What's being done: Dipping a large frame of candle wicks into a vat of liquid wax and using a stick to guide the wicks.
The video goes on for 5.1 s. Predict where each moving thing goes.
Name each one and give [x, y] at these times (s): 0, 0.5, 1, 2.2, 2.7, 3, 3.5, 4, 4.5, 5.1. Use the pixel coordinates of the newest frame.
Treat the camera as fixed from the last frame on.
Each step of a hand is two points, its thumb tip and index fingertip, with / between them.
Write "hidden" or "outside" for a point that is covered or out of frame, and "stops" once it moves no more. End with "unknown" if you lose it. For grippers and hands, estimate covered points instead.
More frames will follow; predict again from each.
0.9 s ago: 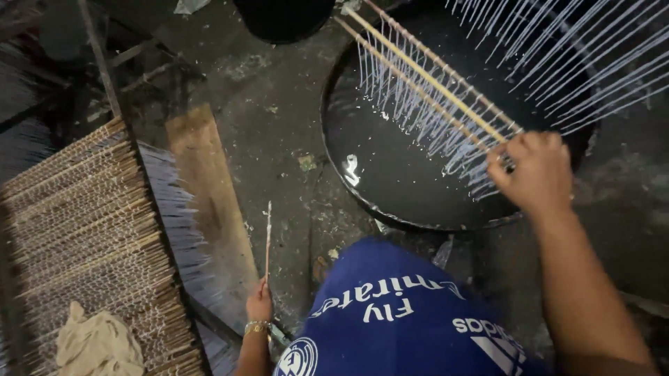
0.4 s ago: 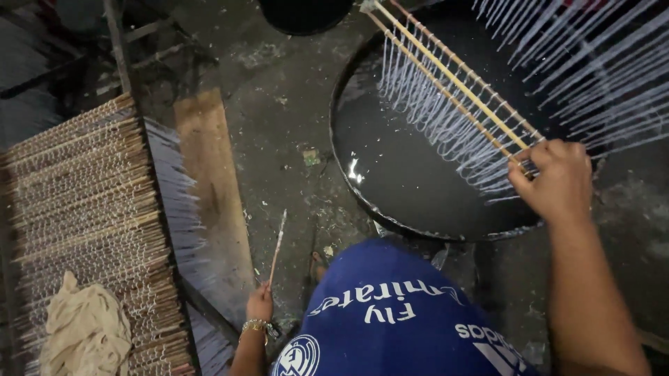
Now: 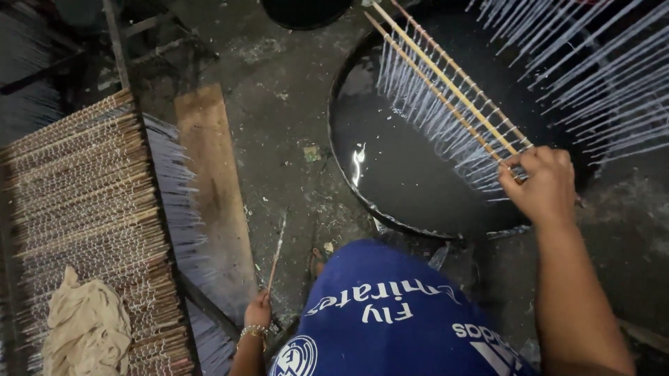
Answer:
wooden rod frame with hanging candle wicks: [447, 86] [442, 86] [440, 89] [448, 101] [444, 98] [454, 85] outside outside outside outside
thin wax-tipped wooden stick: [277, 254] [280, 256] [279, 265] [278, 268] [265, 230] [325, 175] [468, 117] [463, 149] [549, 91] [432, 153]
left hand: [269, 292]/[271, 287] [270, 295]/[273, 288] [272, 302]/[274, 295] [270, 307]/[271, 300] [255, 279]/[258, 268] [284, 222]/[297, 214] [381, 162]/[399, 141] [398, 174]/[411, 166] [425, 150]/[446, 124] [367, 176]/[379, 174]
right hand: [504, 169]/[511, 163] [496, 169]/[499, 162] [491, 167]/[493, 163] [487, 173]/[491, 167] [482, 169]/[489, 162] [517, 152]/[524, 145] [657, 85]/outside outside outside outside

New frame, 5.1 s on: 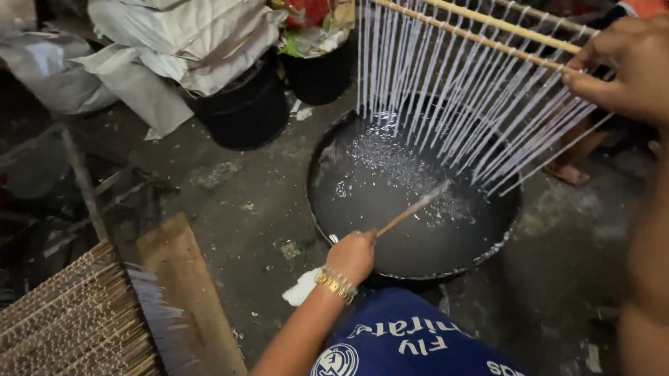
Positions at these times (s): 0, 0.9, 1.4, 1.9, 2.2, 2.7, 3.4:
wooden rod frame with hanging candle wicks: [476, 26] [479, 36] [483, 53] [473, 57] [473, 51] [464, 51] [447, 42]
thin wax-tipped wooden stick: [412, 209] [430, 192] [435, 203] [420, 220] [432, 214] [475, 170] [404, 234]
left hand: [369, 244]/[376, 239] [398, 222]/[403, 212] [381, 249]/[389, 228] [375, 254]/[382, 241] [378, 256]/[386, 240] [426, 212]/[436, 189] [360, 259]/[370, 256]
right hand: [569, 79]/[576, 65] [565, 87]/[574, 81] [579, 83]/[588, 74] [568, 85]/[582, 75] [559, 94]/[568, 91] [536, 97]/[547, 92] [527, 85]/[538, 82]

